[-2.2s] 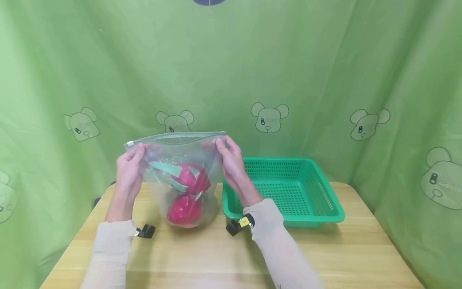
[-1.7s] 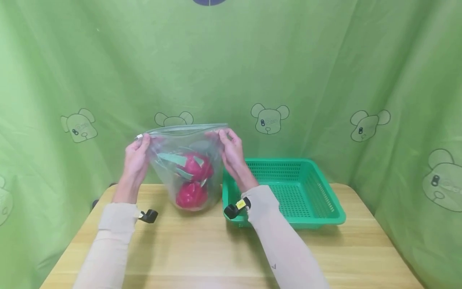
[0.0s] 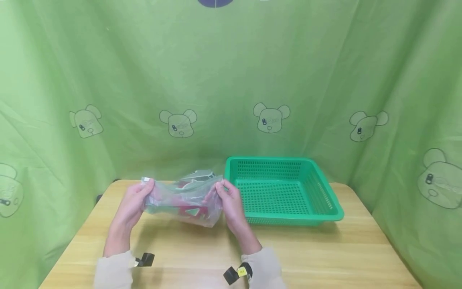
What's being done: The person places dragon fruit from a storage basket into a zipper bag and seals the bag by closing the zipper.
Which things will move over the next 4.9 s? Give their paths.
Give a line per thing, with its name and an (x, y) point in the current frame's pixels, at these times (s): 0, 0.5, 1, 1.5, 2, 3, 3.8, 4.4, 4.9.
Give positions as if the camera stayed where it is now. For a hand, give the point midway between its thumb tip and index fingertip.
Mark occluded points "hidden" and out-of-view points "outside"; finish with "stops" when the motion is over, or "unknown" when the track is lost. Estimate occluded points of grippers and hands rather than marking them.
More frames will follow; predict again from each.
clear zipper bag containing dragon fruit: (188, 200) (190, 200) (188, 201) (188, 196) (193, 192) (195, 197) (195, 203) stops
left hand: (169, 185) (175, 199) (176, 203) (177, 200) (179, 195) (179, 200) (173, 220) (168, 218) (167, 230)
right hand: (227, 186) (227, 197) (223, 204) (220, 209) (219, 208) (222, 218) (228, 227) (230, 231) (231, 236)

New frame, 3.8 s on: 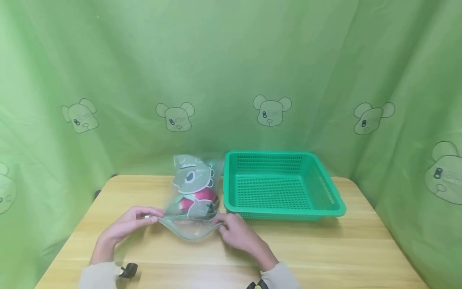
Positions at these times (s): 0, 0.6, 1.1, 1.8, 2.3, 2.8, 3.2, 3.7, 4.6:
left hand: (172, 217) (167, 215) (166, 227) (167, 227) (165, 226) (169, 223) stops
right hand: (227, 224) (229, 227) (231, 233) (236, 245) (232, 240) (204, 245) (179, 256) (173, 248) (167, 232)

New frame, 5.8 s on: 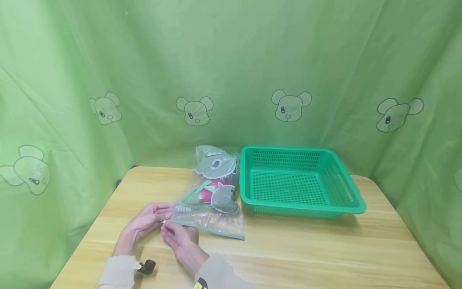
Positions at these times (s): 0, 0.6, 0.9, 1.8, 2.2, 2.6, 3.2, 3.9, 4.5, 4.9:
right hand: (180, 219) (181, 219) (183, 219) (185, 219) (186, 219) (188, 220) (192, 221) (195, 222) (199, 223) (202, 224)

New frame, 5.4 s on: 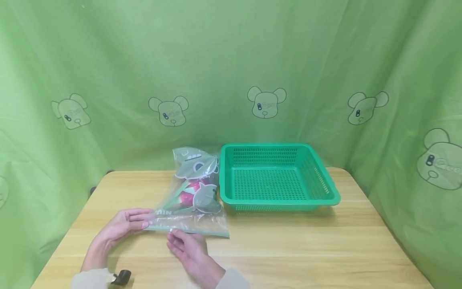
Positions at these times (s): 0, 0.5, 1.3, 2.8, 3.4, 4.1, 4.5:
right hand: (186, 228) (192, 229) (195, 228) (204, 227) (209, 226) (220, 226) (223, 226)

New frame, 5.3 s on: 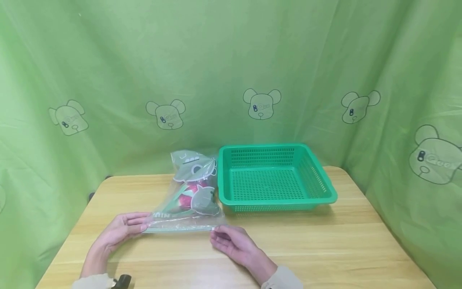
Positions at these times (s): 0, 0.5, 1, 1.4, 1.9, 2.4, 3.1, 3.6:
right hand: (227, 226) (232, 225) (234, 224) (236, 224) (236, 224) (236, 228) (236, 233) (246, 227)

